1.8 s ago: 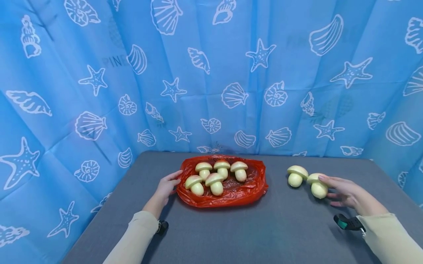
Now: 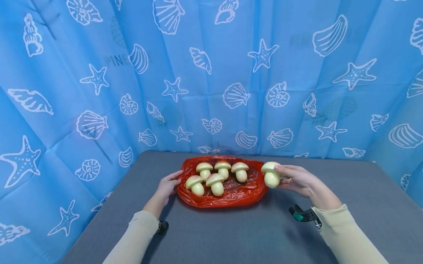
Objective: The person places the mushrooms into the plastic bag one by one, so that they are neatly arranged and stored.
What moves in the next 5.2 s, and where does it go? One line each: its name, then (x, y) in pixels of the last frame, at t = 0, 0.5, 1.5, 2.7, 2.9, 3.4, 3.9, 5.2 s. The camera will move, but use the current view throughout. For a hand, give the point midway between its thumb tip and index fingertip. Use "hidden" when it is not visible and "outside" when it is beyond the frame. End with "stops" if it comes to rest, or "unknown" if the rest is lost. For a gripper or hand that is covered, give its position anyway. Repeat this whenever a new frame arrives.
cream toy mushroom: (272, 174) (257, 176) (242, 180) (233, 184) stops
right hand: (278, 167) (264, 169) (247, 173) (240, 177) (243, 175) (257, 170) (274, 168) (304, 167)

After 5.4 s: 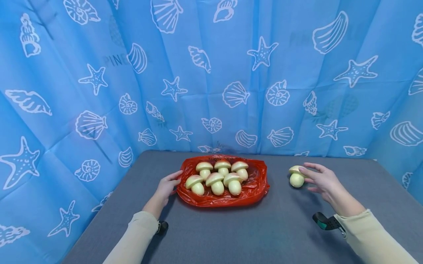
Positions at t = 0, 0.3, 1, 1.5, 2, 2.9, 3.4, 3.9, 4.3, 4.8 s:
cream toy mushroom: (298, 176) (298, 176) (298, 176) (297, 176) (298, 178) (286, 174) (268, 170) (256, 175) (254, 180) hidden
right hand: (308, 165) (313, 165) (313, 167) (309, 169) (309, 170) (296, 165) (276, 163) (262, 167) (259, 173) unknown

